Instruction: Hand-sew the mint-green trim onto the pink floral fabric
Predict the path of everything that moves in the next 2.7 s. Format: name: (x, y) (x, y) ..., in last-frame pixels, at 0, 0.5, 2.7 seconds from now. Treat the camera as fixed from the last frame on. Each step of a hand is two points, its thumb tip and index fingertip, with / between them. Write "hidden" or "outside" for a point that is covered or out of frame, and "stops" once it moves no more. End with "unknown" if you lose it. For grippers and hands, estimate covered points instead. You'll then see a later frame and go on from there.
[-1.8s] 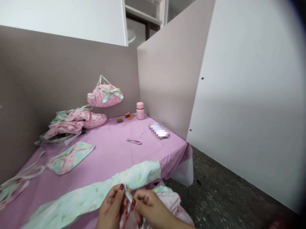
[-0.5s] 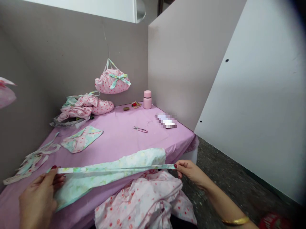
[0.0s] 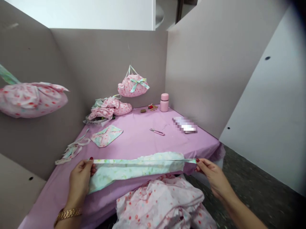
narrow mint-green trim strip: (143, 162) (128, 148) (149, 138)
left hand: (93, 160)/(93, 164) (75, 156)/(77, 157) (101, 191)/(106, 195)
right hand: (196, 160)/(195, 166) (172, 137)/(174, 142) (171, 169)/(172, 174)

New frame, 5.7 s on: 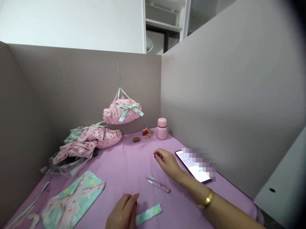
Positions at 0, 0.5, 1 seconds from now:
right hand: (158, 156)/(155, 156) (158, 145)/(159, 144) (161, 161)/(164, 164)

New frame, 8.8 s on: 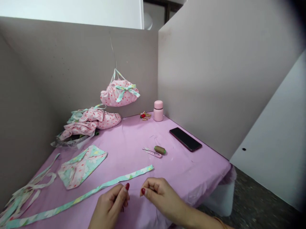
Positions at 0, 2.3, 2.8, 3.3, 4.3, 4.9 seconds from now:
left hand: (129, 185)/(128, 205) (149, 134)/(149, 136) unknown

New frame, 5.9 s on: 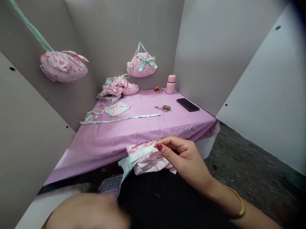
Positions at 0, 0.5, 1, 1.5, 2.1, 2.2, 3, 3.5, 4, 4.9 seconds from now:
left hand: (124, 184)/(111, 182) (141, 163)/(138, 164) (143, 168)/(142, 168) (142, 170)/(142, 172) (144, 169)/(143, 170) (143, 170)/(142, 171) (143, 171)/(143, 171) (142, 169)/(141, 168) stops
right hand: (158, 146)/(153, 149) (147, 155)/(142, 161) (148, 162)/(142, 170) (147, 167)/(141, 179) (147, 166)/(145, 180) (147, 166)/(145, 179) stops

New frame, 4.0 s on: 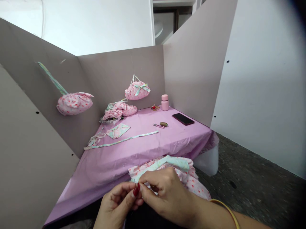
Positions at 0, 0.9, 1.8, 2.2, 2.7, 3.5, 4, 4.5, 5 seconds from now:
left hand: (139, 189)/(140, 189) (139, 191)/(141, 189) (140, 192)/(142, 192) (140, 191)/(141, 191) (140, 192)/(141, 192) (140, 192)/(141, 191) (140, 192)/(142, 191) (139, 192)/(142, 191) (143, 197)/(145, 193)
right hand: (142, 186)/(141, 199) (143, 187)/(142, 198) (143, 185)/(142, 198) (142, 182)/(138, 194) (142, 185)/(137, 197) (141, 184)/(141, 199) (141, 185)/(134, 192) (142, 185)/(136, 191) (144, 190)/(140, 195)

